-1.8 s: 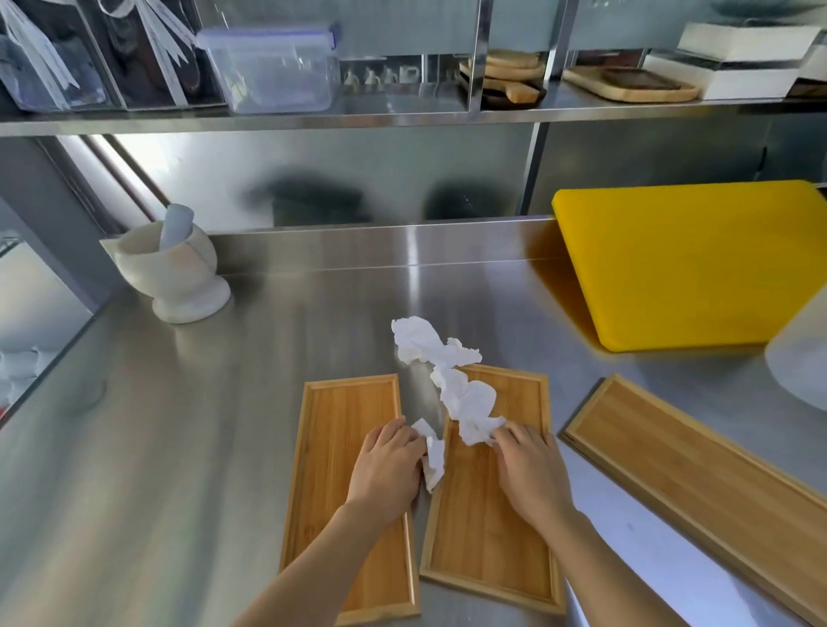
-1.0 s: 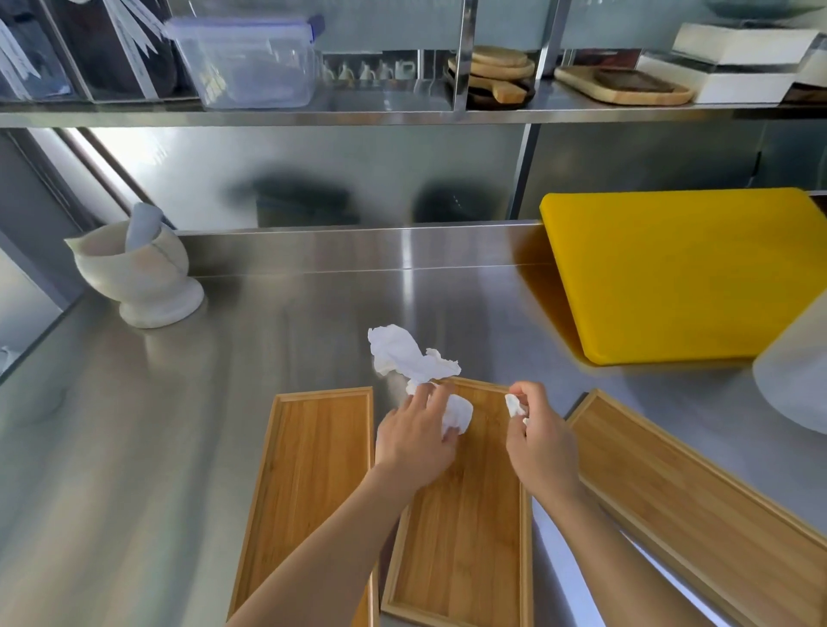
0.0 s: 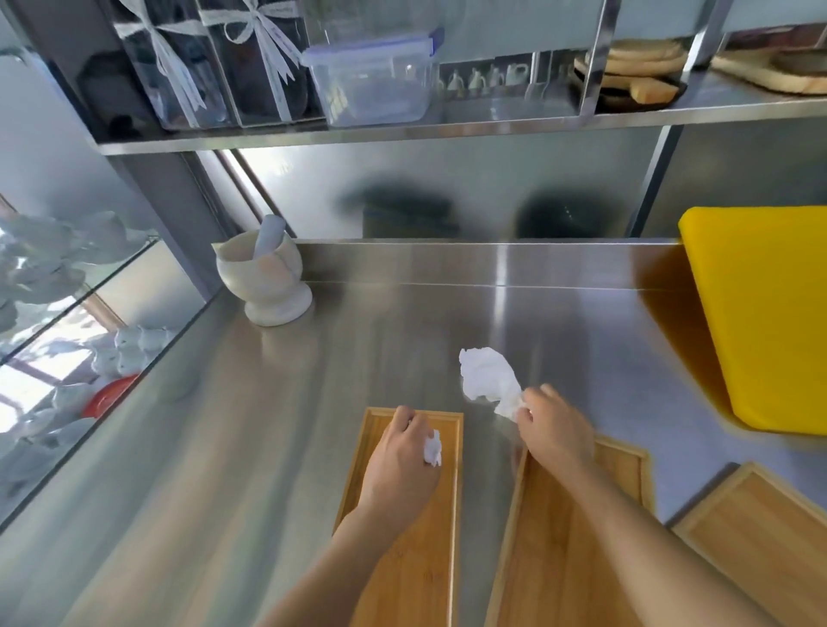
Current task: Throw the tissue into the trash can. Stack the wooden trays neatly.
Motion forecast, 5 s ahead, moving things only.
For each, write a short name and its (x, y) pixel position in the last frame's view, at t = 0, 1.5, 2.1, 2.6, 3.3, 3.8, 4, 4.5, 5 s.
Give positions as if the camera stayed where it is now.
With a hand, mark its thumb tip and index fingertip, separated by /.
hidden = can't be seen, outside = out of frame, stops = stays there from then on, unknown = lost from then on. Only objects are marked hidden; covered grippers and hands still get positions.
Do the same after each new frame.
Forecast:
crumpled white tissue: (433, 449) (714, 620) outside outside outside stops
crumpled white tissue: (491, 379) outside hidden outside outside stops
rectangular wooden tray: (769, 549) (769, 549) (769, 549) (769, 549) (769, 549) (769, 549) (769, 549) (769, 549) outside
left hand: (423, 447)/(430, 442) outside outside outside outside unknown
right hand: (529, 403)/(527, 417) outside unknown

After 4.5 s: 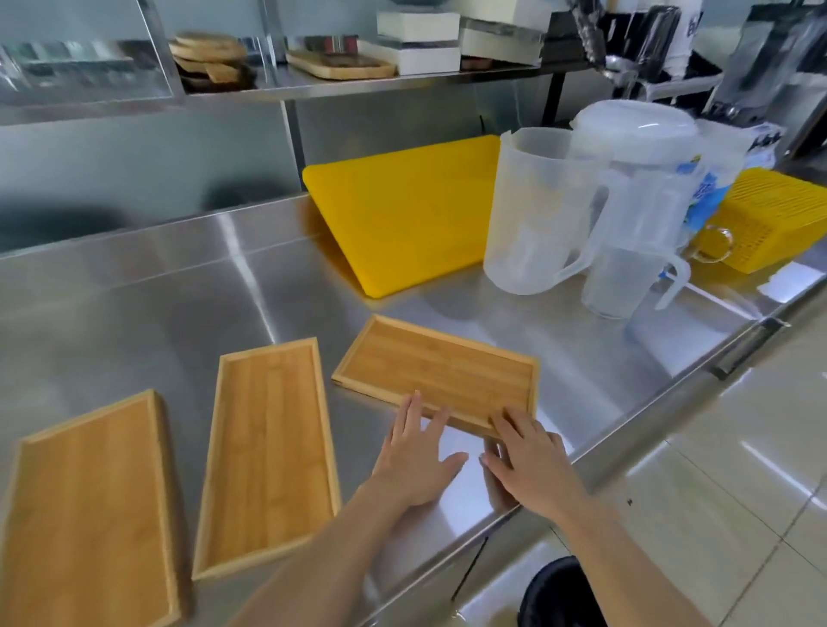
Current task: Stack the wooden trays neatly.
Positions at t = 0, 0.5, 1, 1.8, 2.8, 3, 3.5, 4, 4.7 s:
rectangular wooden tray: (439, 372) (435, 386) (427, 398) (415, 398) (283, 420) (284, 427) (261, 434) (268, 431) (262, 434)
left hand: (463, 448)/(446, 397) (435, 422)/(412, 393) (405, 408)/(379, 382) (370, 406)/(369, 417) (195, 448)/(208, 475) (198, 458)/(208, 482) (223, 580)/(218, 517) (210, 569)/(210, 542) (210, 574)/(207, 550)
right hand: (480, 447)/(489, 408) (397, 501)/(401, 482) (462, 421)/(482, 394) (443, 388)/(448, 402) (308, 409)/(322, 427) (312, 417)/(329, 430) (278, 548)/(288, 483) (322, 535)/(333, 513) (310, 552)/(328, 515)

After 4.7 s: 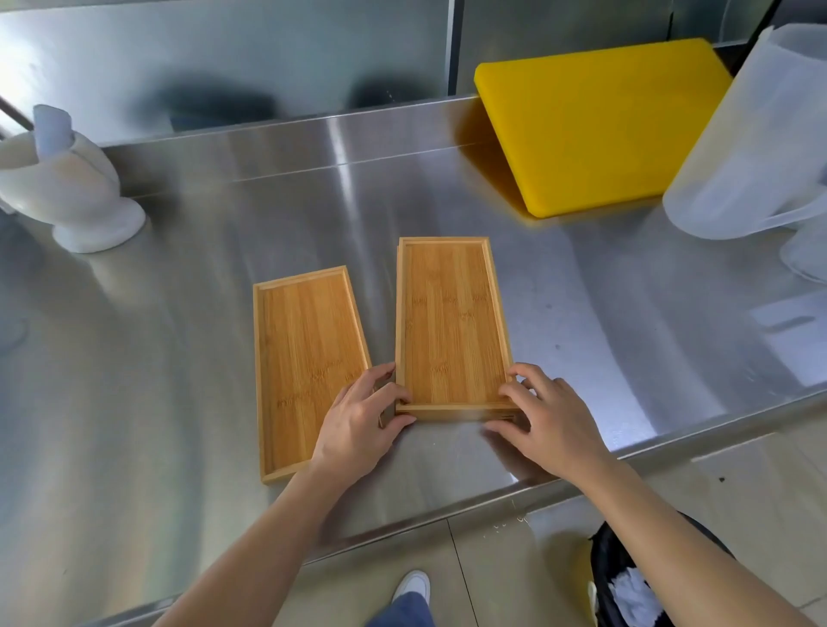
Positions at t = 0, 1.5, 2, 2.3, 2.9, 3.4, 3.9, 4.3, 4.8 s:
rectangular wooden tray: (313, 366) (284, 378) (276, 356) (371, 290) (461, 314) (450, 311) stops
rectangular wooden tray: (451, 321) (440, 327) (440, 327) (440, 327) (440, 327) (440, 327) (453, 406) stops
left hand: (409, 418)/(406, 401) (216, 440)/(220, 443) (218, 426)/(233, 440) (308, 349)/(318, 354) (401, 345)/(402, 352) (412, 334)/(398, 330) (446, 399)/(395, 330) (447, 408)/(397, 330) (443, 410)/(396, 331)
right hand: (489, 424)/(506, 400) (327, 400)/(341, 416) (325, 356)/(332, 359) (429, 309)/(432, 311) (520, 344)/(524, 345) (496, 349)/(501, 343) (460, 416)/(507, 329) (469, 408)/(515, 332) (472, 406)/(513, 334)

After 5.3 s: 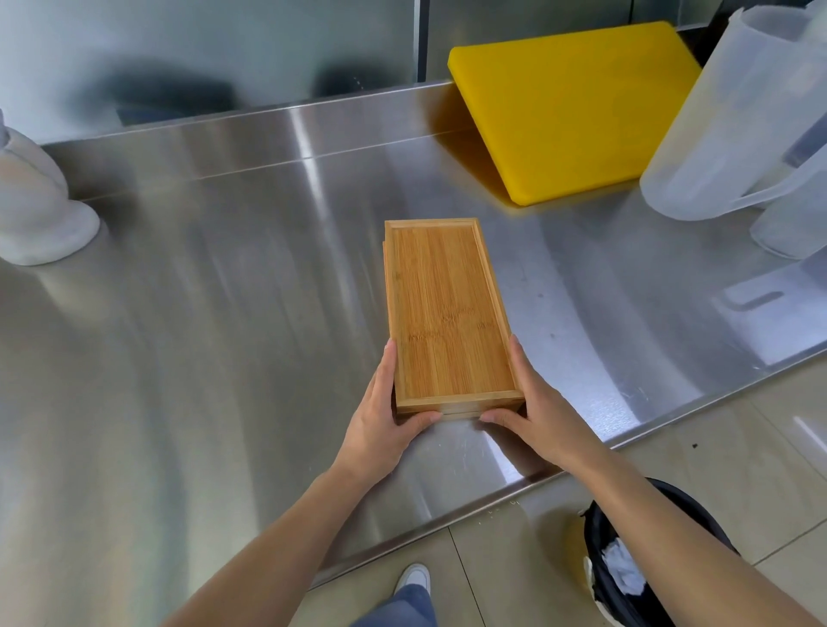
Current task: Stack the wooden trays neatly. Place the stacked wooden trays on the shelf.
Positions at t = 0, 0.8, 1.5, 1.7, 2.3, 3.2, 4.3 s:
rectangular wooden tray: (446, 308) (446, 309) (447, 310) (448, 311) (448, 306) (450, 304) (375, 169)
rectangular wooden tray: (459, 415) (460, 415) (459, 411) hidden hidden (462, 418) (416, 277)
rectangular wooden tray: (459, 407) (462, 409) (461, 412) hidden hidden (467, 407) (412, 271)
left hand: (441, 411)/(391, 332) (384, 298)/(373, 308) (399, 225)/(396, 241) (399, 227)/(391, 238) (406, 266)/(394, 258) (412, 340)/(411, 324) (341, 223)/(329, 186)
right hand: (475, 412)/(512, 329) (510, 313)/(487, 324) (473, 228)/(461, 241) (467, 226)/(462, 232) (477, 252)/(473, 248) (497, 313)/(481, 309) (428, 172)/(414, 175)

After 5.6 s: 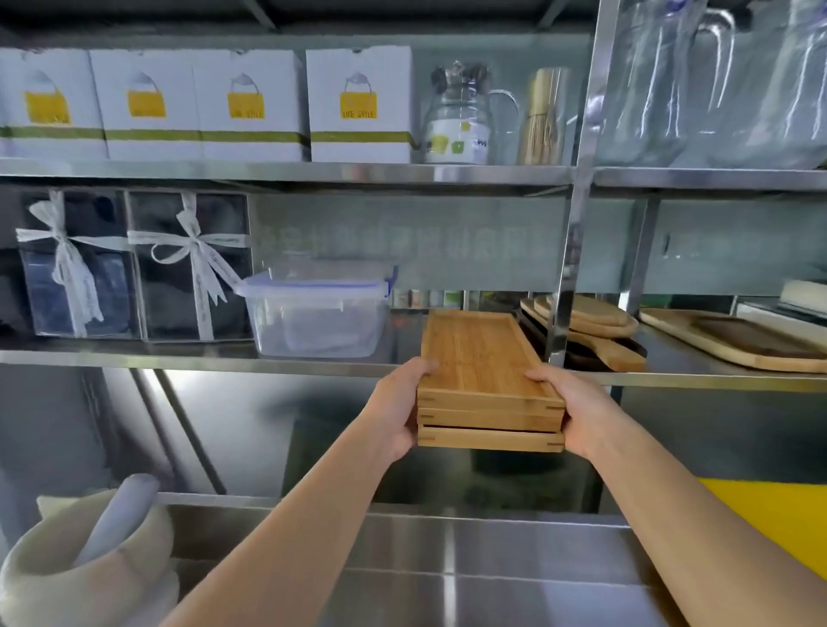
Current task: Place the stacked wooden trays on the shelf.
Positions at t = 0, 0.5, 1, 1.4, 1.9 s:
rectangular wooden tray: (483, 352) (476, 347) (469, 332) (461, 318) (461, 316)
rectangular wooden tray: (490, 441) (481, 422) (474, 393) (466, 363) (463, 356)
rectangular wooden tray: (490, 420) (483, 404) (474, 377) (465, 350) (463, 344)
left hand: (440, 354)/(440, 364) (455, 415)/(444, 375) (441, 382)/(437, 368) (431, 353)/(432, 351) (431, 345)/(428, 349)
right hand: (520, 369)/(525, 372) (525, 407)/(508, 375) (498, 398)/(499, 372) (488, 368)/(492, 355) (492, 358)/(491, 352)

